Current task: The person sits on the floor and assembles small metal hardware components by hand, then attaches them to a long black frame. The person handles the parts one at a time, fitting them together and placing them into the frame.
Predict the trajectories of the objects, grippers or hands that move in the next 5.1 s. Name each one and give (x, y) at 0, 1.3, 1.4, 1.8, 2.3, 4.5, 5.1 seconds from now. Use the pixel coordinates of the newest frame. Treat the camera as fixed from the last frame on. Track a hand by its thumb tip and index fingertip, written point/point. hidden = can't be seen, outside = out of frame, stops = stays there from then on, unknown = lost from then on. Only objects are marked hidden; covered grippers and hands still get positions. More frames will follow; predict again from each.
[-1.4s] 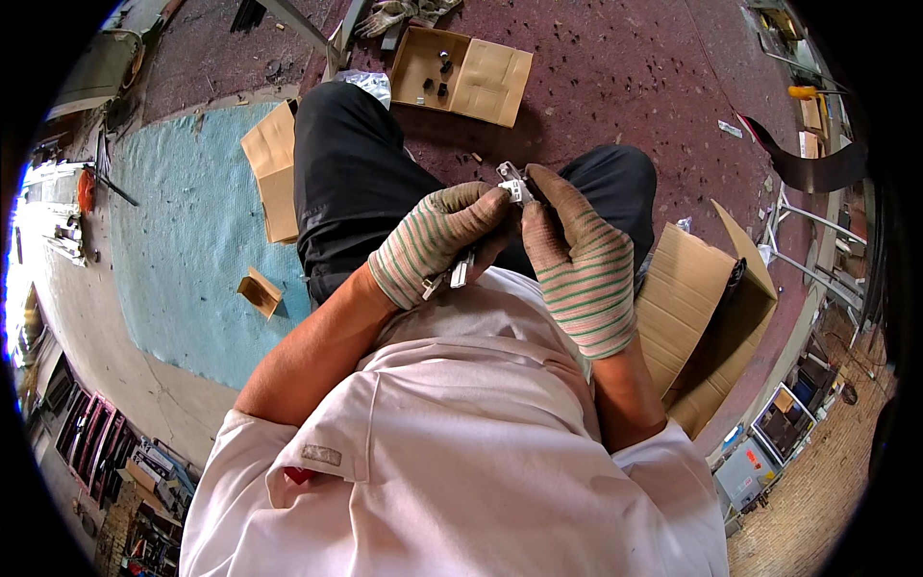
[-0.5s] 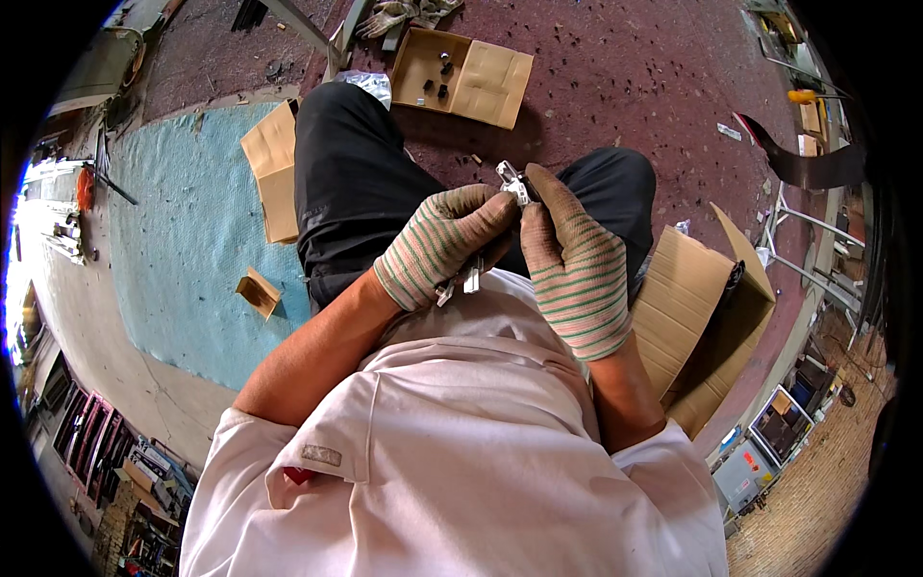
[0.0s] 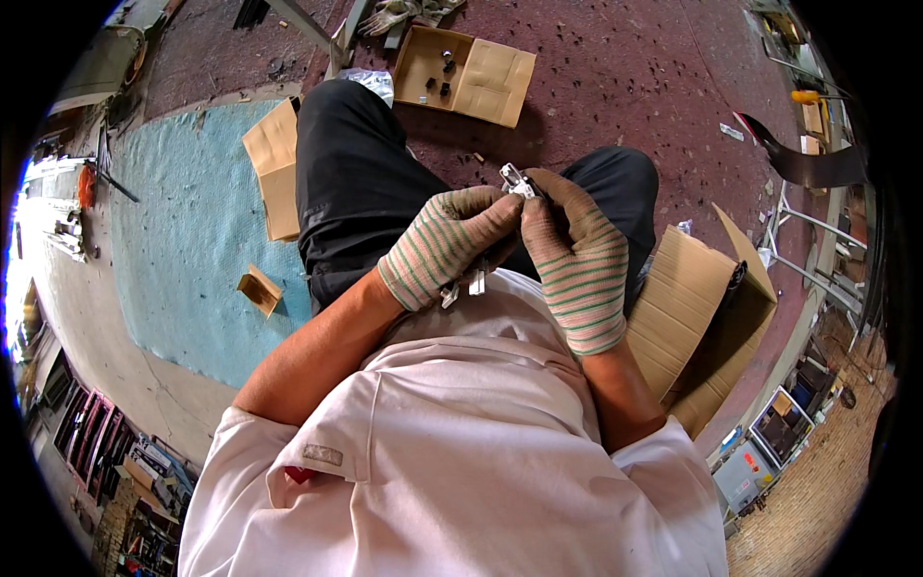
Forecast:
silver metal latch piece: (516, 182) (518, 187) (518, 188) (518, 190) (521, 192) (542, 241) (542, 245)
left hand: (517, 198)/(522, 229) (502, 185)/(517, 230) (502, 186)/(517, 230) (501, 188)/(514, 227) (510, 197)/(512, 230) (519, 218)/(524, 231) (522, 220)/(527, 233)
right hand: (531, 206)/(535, 178) (536, 204)/(532, 176) (536, 205)/(531, 177) (540, 208)/(531, 173) (541, 209)/(532, 176) (530, 253)/(536, 242) (535, 257)/(535, 251)

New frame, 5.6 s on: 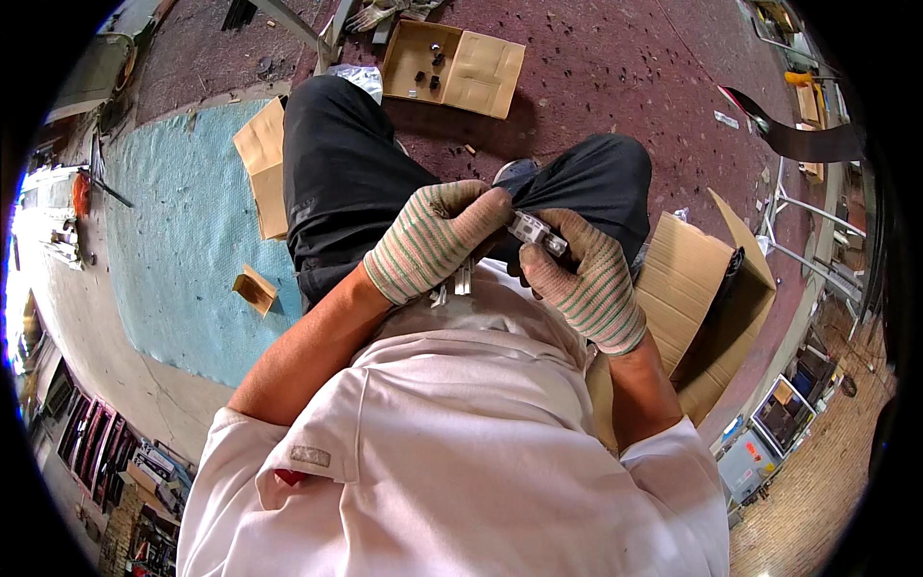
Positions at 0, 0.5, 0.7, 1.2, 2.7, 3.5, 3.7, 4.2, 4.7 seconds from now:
silver metal latch piece: (535, 232) (538, 226) (538, 224) (540, 227) (564, 194) (544, 260) (508, 267) (513, 271) (518, 277)
bunch of small metal parts: (456, 283) (455, 282) (456, 282) (456, 285) (431, 248) (424, 218) (425, 221) (454, 204) (448, 201)
silver metal latch piece: hidden hidden hidden hidden hidden (403, 260) (408, 262) (433, 252) (461, 241)
silver metal latch piece: hidden hidden hidden hidden hidden (404, 226) (412, 230) (429, 227) (428, 232)
left hand: (502, 201)/(513, 214) (504, 190)/(510, 217) (504, 191)/(511, 214) (504, 195)/(511, 216) (464, 145)/(485, 201) (430, 132)/(489, 123) (437, 131)/(508, 135) (453, 140)/(505, 148) (439, 135)/(506, 142)
right hand: (524, 252)/(522, 231) (524, 245)/(523, 229) (518, 243)/(521, 227) (518, 245)/(521, 231) (599, 177)/(565, 178) (495, 232)/(510, 214) (463, 237)/(466, 200) (432, 283)/(398, 255) (451, 262)/(467, 228)

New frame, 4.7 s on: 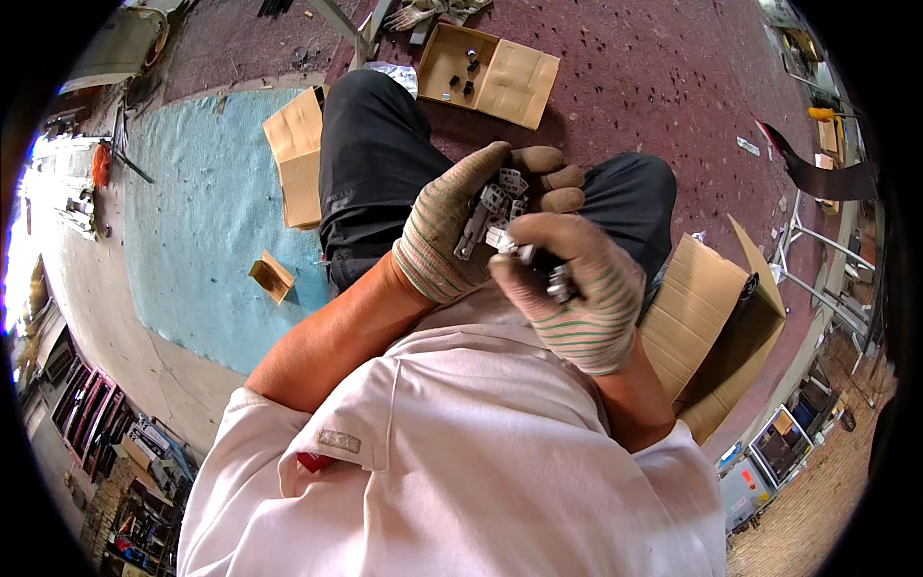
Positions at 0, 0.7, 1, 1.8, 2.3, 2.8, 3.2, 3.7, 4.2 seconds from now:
silver metal latch piece: (560, 283) (598, 230) (558, 236) (597, 238) (622, 240) (611, 244) (626, 233) stops
bunch of small metal parts: (493, 205) (494, 204) (498, 208) (497, 209) (510, 216) hidden hidden hidden hidden
silver metal latch piece: (508, 244) (537, 244) (541, 244) (550, 245) (565, 269) (565, 282) (571, 262) (580, 204) (573, 203)
small perforated metal plate: hidden hidden hidden (526, 215) (567, 219) (558, 236) (563, 231) (550, 192) (551, 193)
left hand: (491, 141)/(554, 154) (489, 142)/(559, 142) (502, 151)/(558, 151) (501, 148)/(563, 152) (515, 170)/(542, 204) (549, 204)/(552, 250) (552, 204)/(546, 237) (532, 180)/(526, 212) (529, 185)/(535, 213)
right hand: (495, 263)/(516, 231) (562, 214)/(571, 208) (532, 221)/(535, 190) (535, 229)/(545, 218) (581, 224)/(577, 227) (569, 240)/(576, 239) (588, 222)/(584, 228) (598, 218)/(588, 201) (590, 227)/(579, 197)

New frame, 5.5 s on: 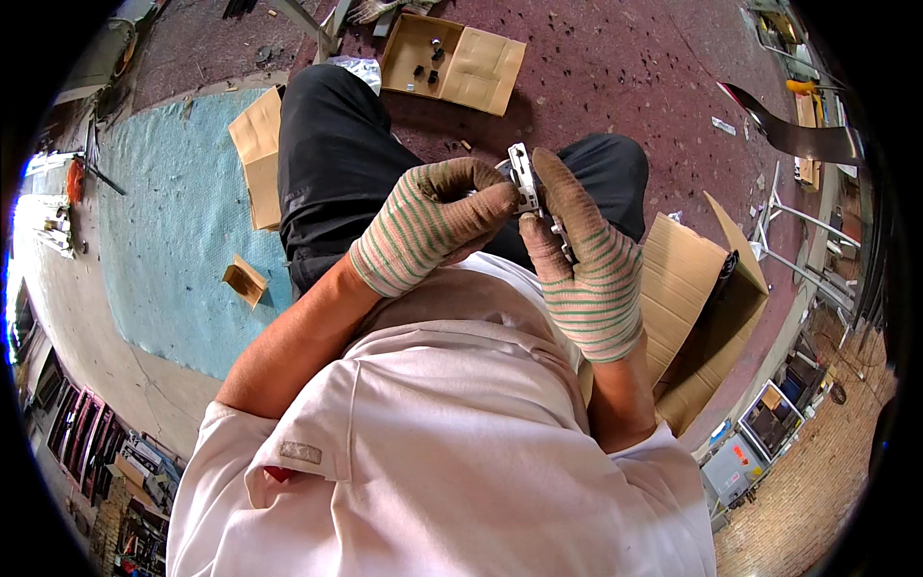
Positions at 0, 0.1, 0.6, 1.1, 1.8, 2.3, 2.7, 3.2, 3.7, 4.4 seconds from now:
silver metal latch piece: (561, 237) (561, 238) (562, 242) (566, 238) (570, 247) (563, 241) (593, 225) (570, 217) (597, 207) (478, 248)
silver metal latch piece: (524, 177) (523, 177) (526, 179) (524, 180) (527, 229) (526, 224) (534, 230) (532, 214) (579, 225) hidden
left hand: (512, 191)/(506, 208) (515, 189)/(510, 208) (520, 194)/(512, 208) (522, 200)/(513, 213) (521, 199)/(507, 217) (526, 198)/(514, 220) (519, 184)/(512, 217) (512, 176)/(517, 222) (410, 107)/(491, 106) (410, 97)/(494, 99)
right hand: (524, 221)/(543, 156) (524, 221)/(542, 155) (529, 219)/(543, 160) (536, 217)/(542, 169) (539, 232)/(530, 186) (526, 231)/(521, 185) (563, 208)/(529, 195) (537, 214)/(525, 192) (603, 229)/(569, 175) (420, 246)/(457, 212)

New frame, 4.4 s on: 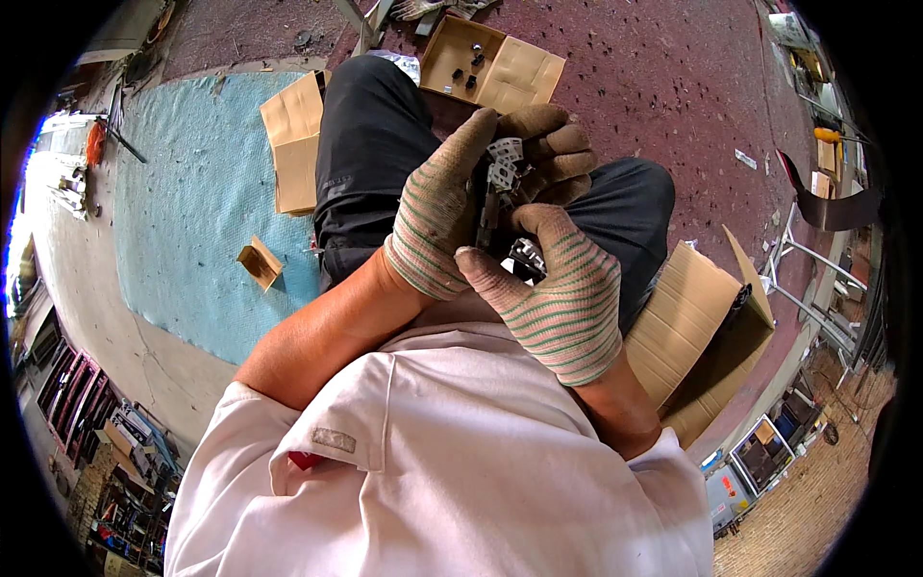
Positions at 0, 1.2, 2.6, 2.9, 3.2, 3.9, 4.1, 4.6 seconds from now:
silver metal latch piece: (526, 258) (584, 255) (550, 237) (546, 232) (554, 230) (559, 233) (562, 236) (571, 237)
bunch of small metal parts: (500, 173) (511, 179) (510, 184) (515, 187) (522, 189) (521, 198) stops
silver metal latch piece: (487, 219) (549, 194) (538, 183) (537, 183) (545, 184) (546, 180) (543, 185) (556, 180)
left hand: (483, 103)/(560, 119) (500, 110)/(570, 115) (497, 118)/(571, 118) (505, 124)/(571, 128) (506, 125)/(580, 135) (516, 137)/(582, 144) (520, 138)/(580, 146) (524, 139)/(582, 149)
right hand: (471, 249)/(509, 221) (541, 226)/(560, 214) (527, 225)/(549, 181) (529, 228)/(546, 190) (535, 219)/(553, 186) (535, 217)/(551, 190) (533, 215)/(551, 194) (543, 212)/(560, 190)

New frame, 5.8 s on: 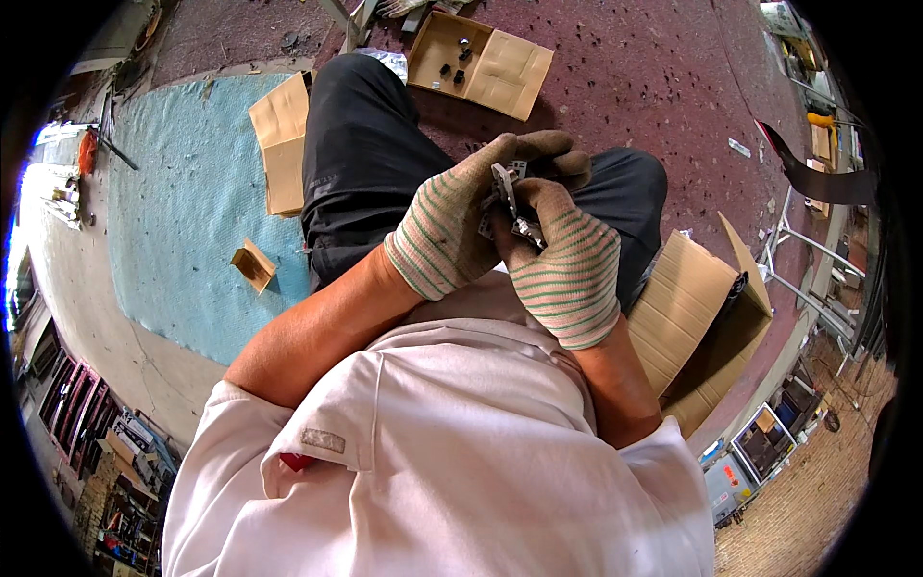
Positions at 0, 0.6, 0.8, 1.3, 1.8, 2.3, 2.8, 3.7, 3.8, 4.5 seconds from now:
silver metal latch piece: (528, 232) (530, 236) (559, 228) (621, 218) (606, 222) (605, 224) (601, 232) (585, 229) (585, 229) (575, 232)
bunch of small metal parts: (493, 206) (496, 200) (499, 199) (504, 205) (506, 222) hidden hidden hidden hidden hidden
silver metal latch piece: (505, 190) (508, 202) (542, 188) (606, 173) (589, 179) (585, 178) (565, 176) (554, 175) stops
small perforated metal plate: hidden hidden (504, 198) (556, 191) (541, 203) (547, 207) (550, 186) stops
left hand: (507, 135)/(564, 143) (512, 144)/(562, 140) (522, 152)/(562, 145) (516, 154)/(533, 197) (517, 163)/(545, 224) (530, 179)/(546, 220) (528, 166)/(530, 198) (531, 163)/(541, 183) stops
right hand: (500, 215)/(513, 186) (496, 221)/(510, 194) (512, 208)/(528, 194) (564, 196)/(572, 190) (548, 208)/(560, 195) (547, 207)/(560, 192) (552, 213)/(557, 208) (545, 211)/(554, 206) stops

